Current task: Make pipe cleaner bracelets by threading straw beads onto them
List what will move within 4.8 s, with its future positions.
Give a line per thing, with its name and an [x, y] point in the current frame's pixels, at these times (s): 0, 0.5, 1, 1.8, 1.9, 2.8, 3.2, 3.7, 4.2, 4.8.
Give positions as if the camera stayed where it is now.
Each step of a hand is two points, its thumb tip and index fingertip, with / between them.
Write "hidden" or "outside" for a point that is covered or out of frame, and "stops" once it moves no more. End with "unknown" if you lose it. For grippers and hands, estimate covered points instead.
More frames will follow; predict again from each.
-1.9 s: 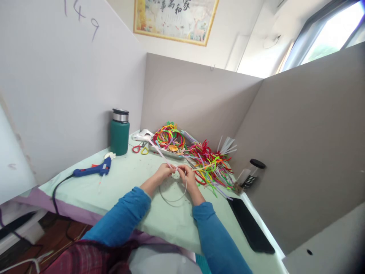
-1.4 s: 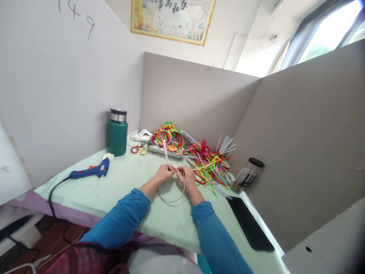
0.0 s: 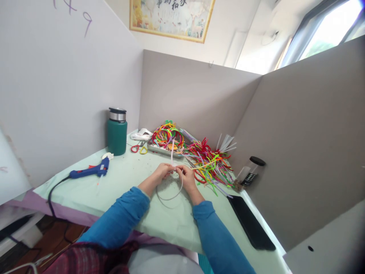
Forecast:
pale pink pipe cleaner: [172, 153] [169, 152] [169, 153] [180, 157] [180, 156] [194, 160] [198, 161] [199, 163] [198, 161] [200, 164]

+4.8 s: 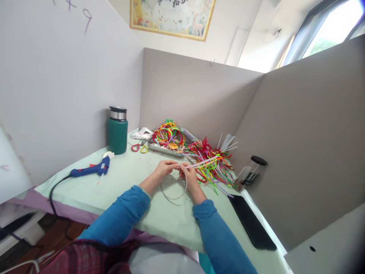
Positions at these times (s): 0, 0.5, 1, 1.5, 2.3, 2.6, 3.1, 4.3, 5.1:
pale pink pipe cleaner: [201, 163] [201, 163] [201, 164] [201, 164] [202, 165] [202, 165] [202, 165] [201, 170] [188, 147]

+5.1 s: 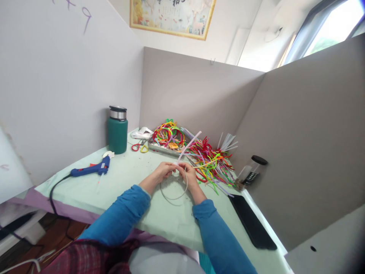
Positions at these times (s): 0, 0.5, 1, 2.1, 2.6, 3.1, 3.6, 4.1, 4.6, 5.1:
pale pink pipe cleaner: [188, 146] [176, 143] [166, 146] [170, 152] [169, 152] [174, 156] [181, 156] [183, 155] [199, 155] [197, 167]
left hand: [179, 167]/[176, 170] [180, 165]/[176, 170] [179, 165]/[175, 169] [180, 167]/[176, 169] [179, 164]/[173, 166] [178, 166]/[179, 166] [179, 165]/[180, 166] [180, 163]/[180, 164] [181, 164]/[180, 164] [179, 164]/[177, 166]

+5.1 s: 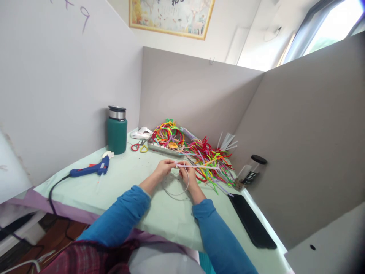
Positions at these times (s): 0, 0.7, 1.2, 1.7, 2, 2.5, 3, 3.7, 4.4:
pale pink pipe cleaner: [197, 167] [201, 173] [199, 178] [191, 177] [192, 177] [198, 178] [197, 177] [199, 169] [189, 148]
left hand: [179, 163]/[177, 166] [180, 165]/[178, 168] [180, 167]/[178, 171] [179, 166]/[178, 168] [179, 164]/[178, 166] [179, 165]/[178, 168] [179, 164]/[176, 168] [178, 167]/[175, 168] [179, 171]/[177, 171]

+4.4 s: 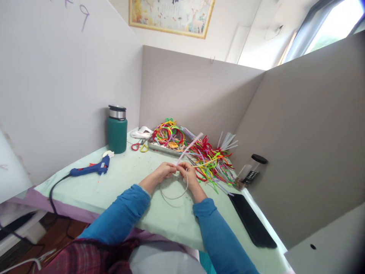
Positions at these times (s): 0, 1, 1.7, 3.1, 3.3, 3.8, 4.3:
pale pink pipe cleaner: [189, 148] [170, 145] [168, 149] [177, 152] [175, 148] [181, 153] [181, 154]
left hand: [179, 171]/[177, 171] [179, 165]/[175, 169] [178, 166]/[176, 168] [180, 164]/[178, 164] stops

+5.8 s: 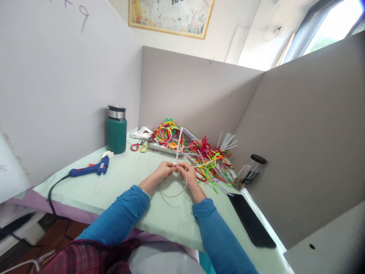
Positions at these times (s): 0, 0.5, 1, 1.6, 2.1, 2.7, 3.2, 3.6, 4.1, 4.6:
pale pink pipe cleaner: [178, 145] [175, 147] [171, 149] [169, 148] [174, 155] [176, 152] [178, 154] [180, 154] [180, 154] [183, 155]
left hand: [180, 169]/[177, 172] [180, 166]/[178, 170] [179, 165]/[175, 169] [178, 166]/[176, 170] [178, 167]/[175, 170] [177, 165]/[175, 165] [178, 165]/[179, 165] [178, 165]/[179, 165] [180, 164]/[179, 165] [182, 164]/[181, 167]
right hand: [177, 167]/[177, 167] [176, 167]/[177, 168] [176, 167]/[177, 167] [177, 165]/[178, 166] [176, 167]/[177, 168] [177, 165]/[178, 167] [179, 164]/[179, 166] [180, 164]/[180, 164] [183, 162]/[181, 166] [182, 161]/[180, 170]

